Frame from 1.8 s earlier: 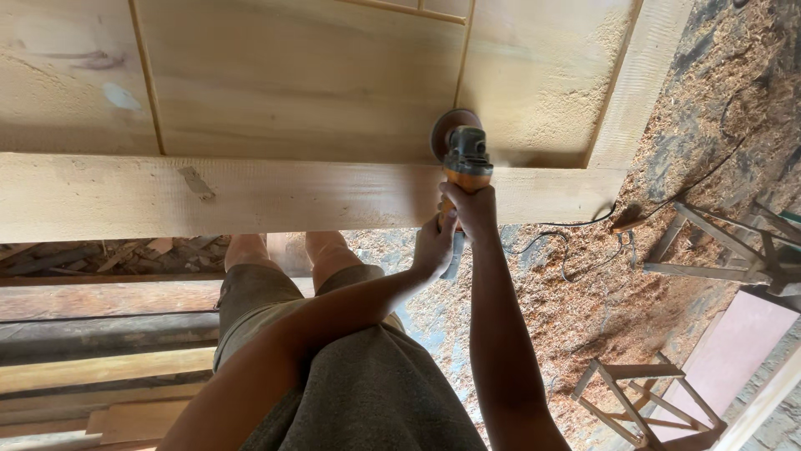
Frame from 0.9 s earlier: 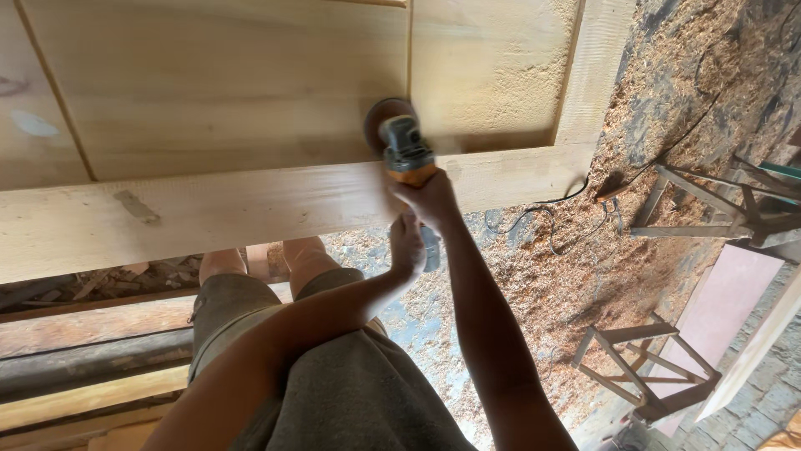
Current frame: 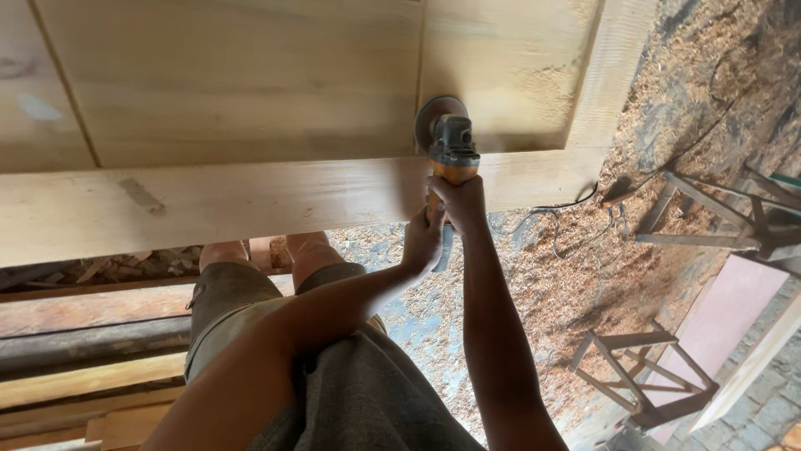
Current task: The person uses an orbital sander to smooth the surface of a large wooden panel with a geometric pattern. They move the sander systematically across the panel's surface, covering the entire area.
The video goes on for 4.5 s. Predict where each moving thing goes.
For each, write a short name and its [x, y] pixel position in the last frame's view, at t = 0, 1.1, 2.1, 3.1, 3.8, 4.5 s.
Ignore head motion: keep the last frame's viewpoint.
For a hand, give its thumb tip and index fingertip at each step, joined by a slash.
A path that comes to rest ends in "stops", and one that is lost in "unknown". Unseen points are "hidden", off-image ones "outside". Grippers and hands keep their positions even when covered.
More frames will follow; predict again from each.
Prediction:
orange and gray power sander: [454, 163] [292, 161] [330, 152] [351, 148] [197, 137] [312, 95]
left hand: [441, 205]/[449, 215] [297, 213]/[316, 229] [320, 199]/[338, 222] [340, 189]/[355, 216] [231, 190]/[260, 189] [296, 143]/[321, 173]
right hand: [431, 181]/[433, 181] [264, 187]/[279, 188] [308, 172]/[317, 173] [332, 164]/[341, 165] [191, 172]/[212, 158] [284, 112]/[296, 116]

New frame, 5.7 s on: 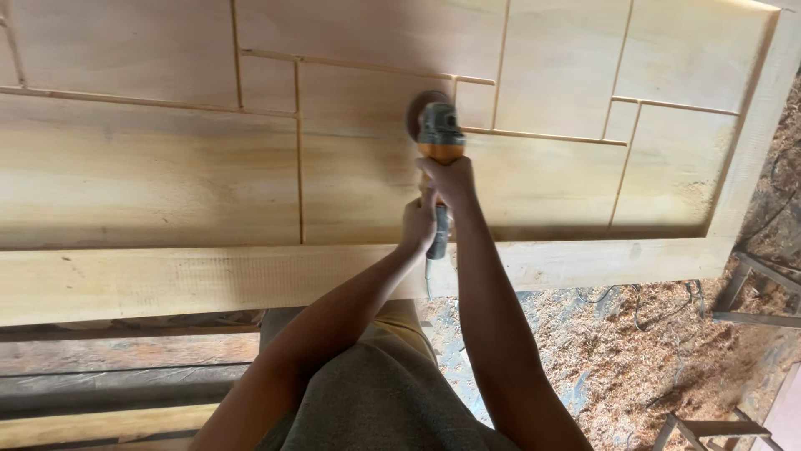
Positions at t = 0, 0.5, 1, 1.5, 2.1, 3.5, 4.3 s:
orange and gray power sander: [442, 145] [338, 120] [466, 118] [319, 99] [502, 123] [449, 207] [450, 226]
left hand: [431, 186]/[445, 212] [347, 168]/[377, 184] [453, 154]/[459, 187] [329, 150]/[355, 160] [493, 158]/[501, 189] [428, 242]/[437, 258] [438, 265]/[449, 285]
right hand: [420, 162]/[426, 164] [326, 151]/[343, 145] [443, 133]/[449, 133] [308, 128]/[325, 125] [481, 137]/[483, 140] [429, 221]/[434, 219] [431, 242]/[436, 241]

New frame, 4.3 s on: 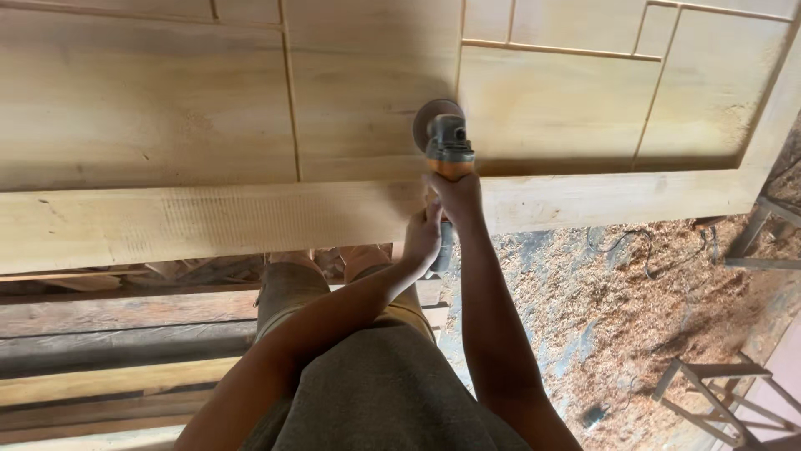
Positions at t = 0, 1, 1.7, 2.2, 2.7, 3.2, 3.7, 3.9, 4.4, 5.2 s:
orange and gray power sander: [449, 160] [358, 186] [402, 192] [284, 192] [271, 118] outside outside outside outside outside
left hand: [435, 203]/[446, 225] [361, 233]/[379, 241] [389, 231]/[407, 250] [291, 237]/[317, 239] [289, 173]/[322, 172] [372, 49]/[406, 71] outside/[534, 49] outside/[472, 36] outside/[309, 1] outside
right hand: [428, 177]/[433, 177] [342, 211]/[353, 206] [379, 210]/[386, 210] [261, 217]/[278, 207] [254, 151]/[279, 141] [358, 23]/[375, 21] outside outside outside outside

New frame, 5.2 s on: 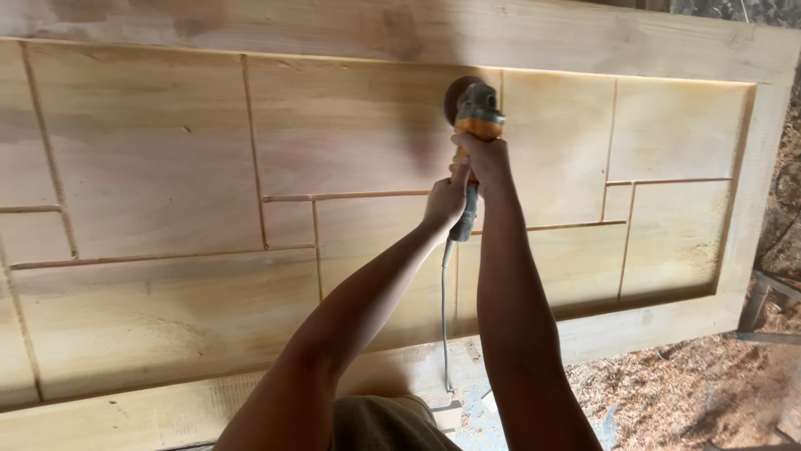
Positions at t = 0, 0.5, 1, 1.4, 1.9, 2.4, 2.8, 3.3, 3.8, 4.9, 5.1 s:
orange and gray power sander: [478, 124] [283, 101] [326, 103] [460, 103] [511, 112] [301, 91] [351, 93] [502, 107] [454, 118] [418, 107] [333, 96]
left hand: [466, 158]/[474, 195] [284, 152]/[320, 166] [324, 148]/[361, 171] [453, 141]/[473, 175] [499, 149]/[506, 186] [303, 140]/[339, 159] [350, 142]/[383, 167] [494, 145]/[506, 180] [443, 158]/[457, 190] [400, 147]/[414, 183] [322, 144]/[349, 176]
right hand: [456, 138]/[458, 138] [265, 134]/[291, 129] [307, 132]/[330, 131] [438, 125]/[447, 131] [488, 130]/[494, 135] [284, 125]/[309, 122] [333, 124]/[351, 125] [480, 127]/[487, 132] [431, 136]/[441, 139] [394, 123]/[402, 128] [314, 116]/[335, 117]

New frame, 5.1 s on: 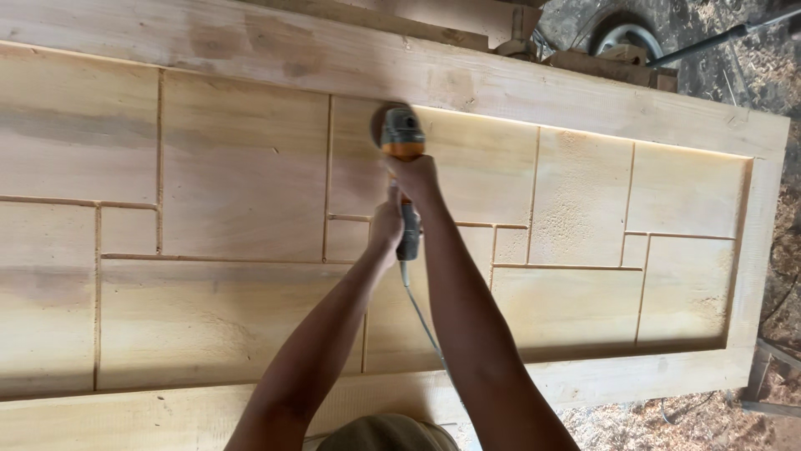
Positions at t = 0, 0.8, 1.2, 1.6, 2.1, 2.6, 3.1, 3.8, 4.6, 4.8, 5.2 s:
orange and gray power sander: [403, 145] [451, 156] [381, 156] [435, 154] [414, 158] [536, 186] [482, 181] [328, 167] [520, 185] [485, 174] [389, 164]
left hand: [395, 185]/[413, 214] [442, 191]/[461, 222] [384, 194]/[409, 214] [430, 192]/[453, 218] [411, 200]/[436, 218] [522, 215]/[527, 246] [472, 213]/[483, 242] [341, 214]/[369, 218] [508, 215]/[511, 248] [475, 208]/[485, 238] [386, 207]/[407, 226]
right hand: [384, 161]/[398, 162] [429, 174]/[440, 177] [365, 181]/[381, 178] [416, 177]/[427, 179] [397, 182]/[411, 182] [514, 197]/[516, 199] [462, 193]/[464, 196] [323, 196]/[343, 186] [496, 195]/[498, 199] [464, 188]/[468, 191] [371, 186]/[385, 186]

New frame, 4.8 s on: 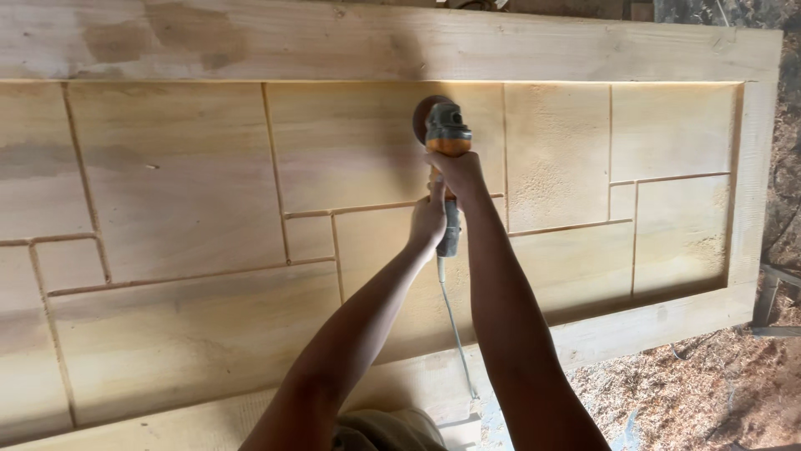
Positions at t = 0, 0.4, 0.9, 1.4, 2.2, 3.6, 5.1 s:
orange and gray power sander: [448, 142] [343, 142] [329, 130] [417, 128] [375, 125] [407, 126] [536, 131]
left hand: [440, 180]/[455, 211] [344, 188]/[371, 206] [337, 175]/[368, 189] [414, 168]/[439, 197] [378, 169]/[409, 190] [397, 167]/[418, 195] [521, 165]/[527, 196]
right hand: [427, 160]/[434, 162] [326, 167]/[344, 165] [315, 162]/[332, 154] [402, 152]/[411, 153] [360, 154]/[374, 151] [385, 146]/[396, 147] [511, 145]/[511, 149]

